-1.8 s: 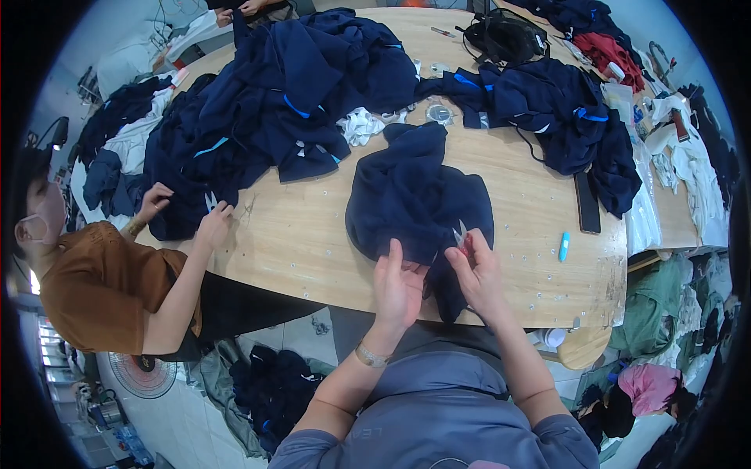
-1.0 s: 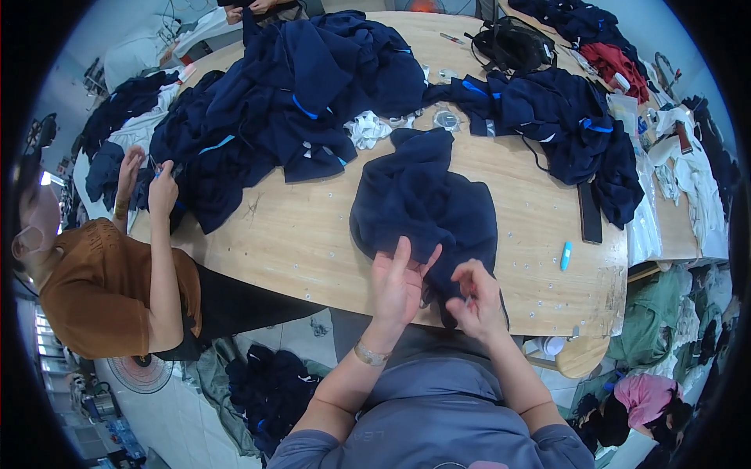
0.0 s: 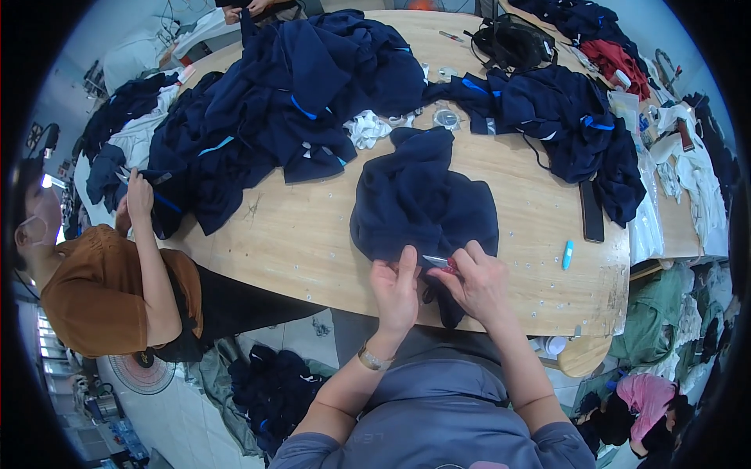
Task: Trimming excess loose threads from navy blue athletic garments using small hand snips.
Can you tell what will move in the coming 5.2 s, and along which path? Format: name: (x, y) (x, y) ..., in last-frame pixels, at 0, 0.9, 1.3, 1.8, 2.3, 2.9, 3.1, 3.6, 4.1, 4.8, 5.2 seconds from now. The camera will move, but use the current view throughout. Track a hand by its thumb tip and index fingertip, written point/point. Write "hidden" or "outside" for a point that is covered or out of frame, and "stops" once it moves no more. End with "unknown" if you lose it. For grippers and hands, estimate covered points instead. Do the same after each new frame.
red-handled thread snips: (446, 265) (451, 272) (447, 265) (456, 261) (438, 270) (449, 266) (444, 267) (466, 245) (457, 248) (476, 240) (452, 263)
right hand: (431, 274)/(459, 265) (435, 296)/(448, 284) (432, 276)/(457, 271) (437, 272)/(458, 267) (434, 272)/(437, 264) (432, 276)/(455, 271) (430, 279)/(455, 273) (453, 255)/(461, 262) (437, 255)/(435, 252) (459, 256)/(450, 264) (444, 267)/(457, 265)

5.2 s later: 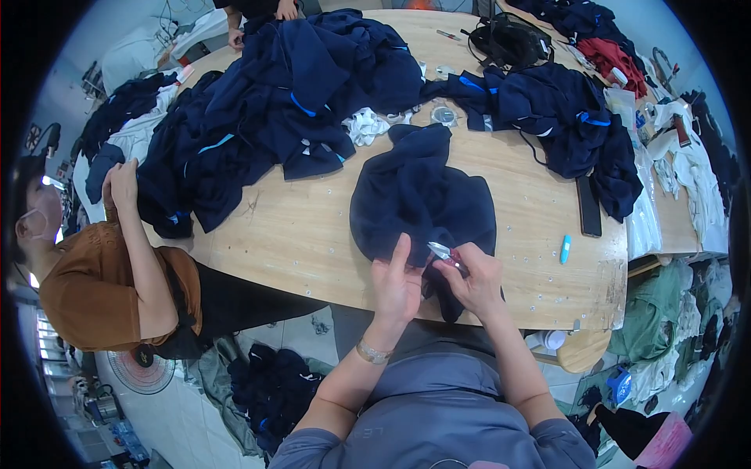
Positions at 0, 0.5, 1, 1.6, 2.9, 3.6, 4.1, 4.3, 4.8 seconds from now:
red-handled thread snips: (451, 257) (449, 254) (465, 217) (490, 219) (472, 228) (446, 301) (479, 224) (492, 239) (448, 295)
left hand: (399, 239)/(405, 229) (405, 242)/(406, 232) (384, 238)/(410, 224) (411, 245)/(408, 244) (402, 232)/(420, 228) (398, 229)/(418, 225) (404, 237)/(428, 234) (398, 235)/(421, 224) (405, 231)/(419, 227)
right hand: (442, 260)/(456, 258) (439, 261)/(456, 259) (447, 223)/(440, 224) (465, 223)/(461, 226) (464, 232)/(463, 234) (432, 302)/(430, 293) (452, 230)/(455, 237) (460, 236)/(462, 231) (441, 291)/(431, 278)

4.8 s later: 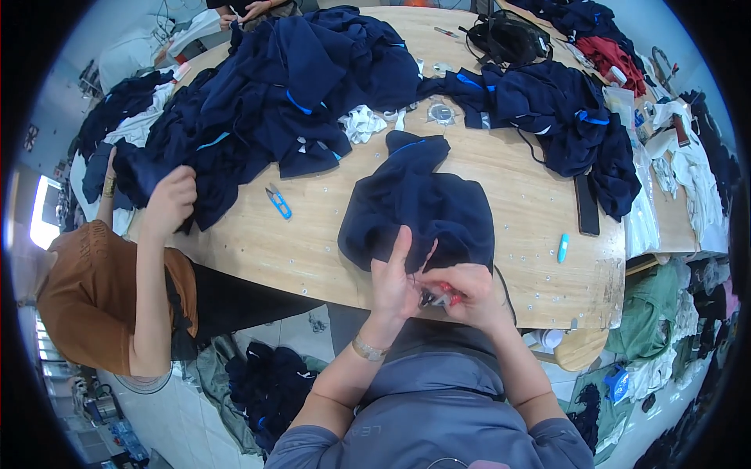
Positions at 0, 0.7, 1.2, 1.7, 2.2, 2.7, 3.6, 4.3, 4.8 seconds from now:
red-handled thread snips: (444, 295) (448, 253) (450, 255) (452, 254) (446, 256) (448, 258) (443, 259) (466, 228) (442, 234)
left hand: (401, 231)/(415, 227) (401, 234)/(410, 224) (405, 235)/(411, 234) (403, 234)/(409, 236) (405, 236)/(411, 237) (404, 238)/(409, 237) (394, 240)/(398, 228) (407, 241)/(406, 226) (423, 244)/(420, 236)
right hand: (437, 291)/(427, 278) (437, 263)/(459, 259) (438, 265)/(462, 260) (438, 264)/(462, 260) (435, 265)/(458, 262) (427, 257)/(435, 256) (434, 265)/(455, 263) (448, 235)/(447, 227) (445, 243)/(447, 228)

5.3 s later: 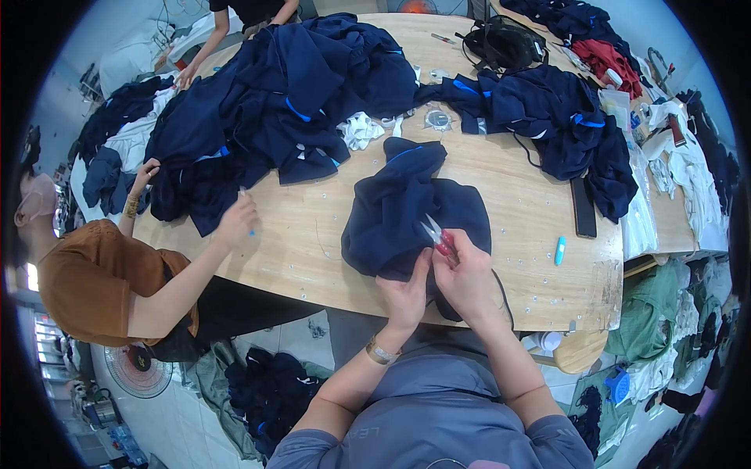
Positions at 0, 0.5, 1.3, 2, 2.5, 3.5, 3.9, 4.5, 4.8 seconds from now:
red-handled thread snips: (441, 240) (457, 248) (446, 250) (433, 265) (457, 251) (470, 227) (448, 236) (470, 232) (462, 240)
left hand: (426, 252)/(422, 243) (408, 244)/(410, 237) (407, 243)/(408, 237) (414, 242)/(413, 240) (411, 235)/(420, 233) (406, 235)/(414, 232) (415, 242)/(418, 239) (407, 238)/(415, 234) (403, 239)/(413, 236)
right hand: (437, 246)/(443, 236) (436, 256)/(435, 258) (435, 264)/(456, 251) (439, 258)/(431, 239) (443, 246)/(450, 237) (444, 233)/(441, 236) (436, 243)/(441, 242) (444, 241)/(442, 243) (436, 243)/(441, 242)

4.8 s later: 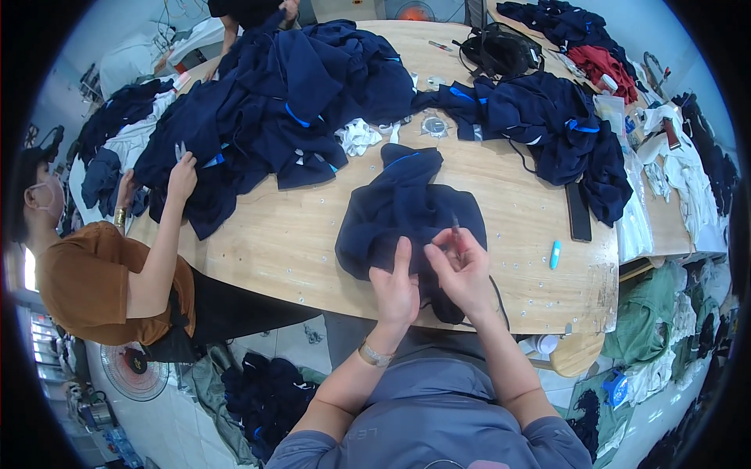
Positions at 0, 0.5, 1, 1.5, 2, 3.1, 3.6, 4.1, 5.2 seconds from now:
red-handled thread snips: (458, 243) (453, 253) (448, 257) (450, 257) (447, 254) (445, 259) (461, 248) (445, 257) (445, 259)
right hand: (432, 246)/(437, 245) (437, 267)/(443, 261) (435, 268)/(456, 257) (433, 268)/(458, 260) (439, 264)/(459, 257) (434, 269)/(454, 261) (443, 257)/(459, 253) (429, 267)/(452, 261) (429, 269)/(452, 262)

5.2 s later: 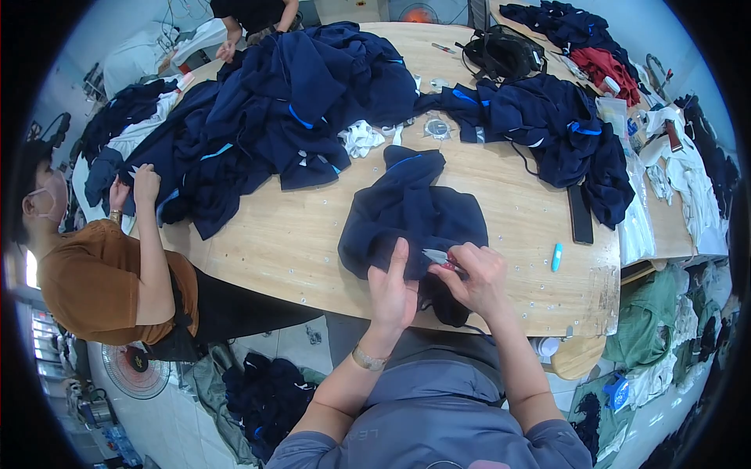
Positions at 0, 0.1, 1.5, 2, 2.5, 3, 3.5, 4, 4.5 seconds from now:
red-handled thread snips: (446, 260) (447, 259) (443, 264) (446, 263) (446, 263) (448, 262) (452, 256) (411, 315) (449, 259)
right hand: (430, 271)/(453, 264) (431, 270)/(452, 263) (428, 276)/(453, 269) (432, 276)/(456, 267) (428, 279)/(453, 264) (430, 278)/(457, 263) (434, 272)/(457, 259) (417, 310)/(416, 302) (434, 269)/(454, 262)

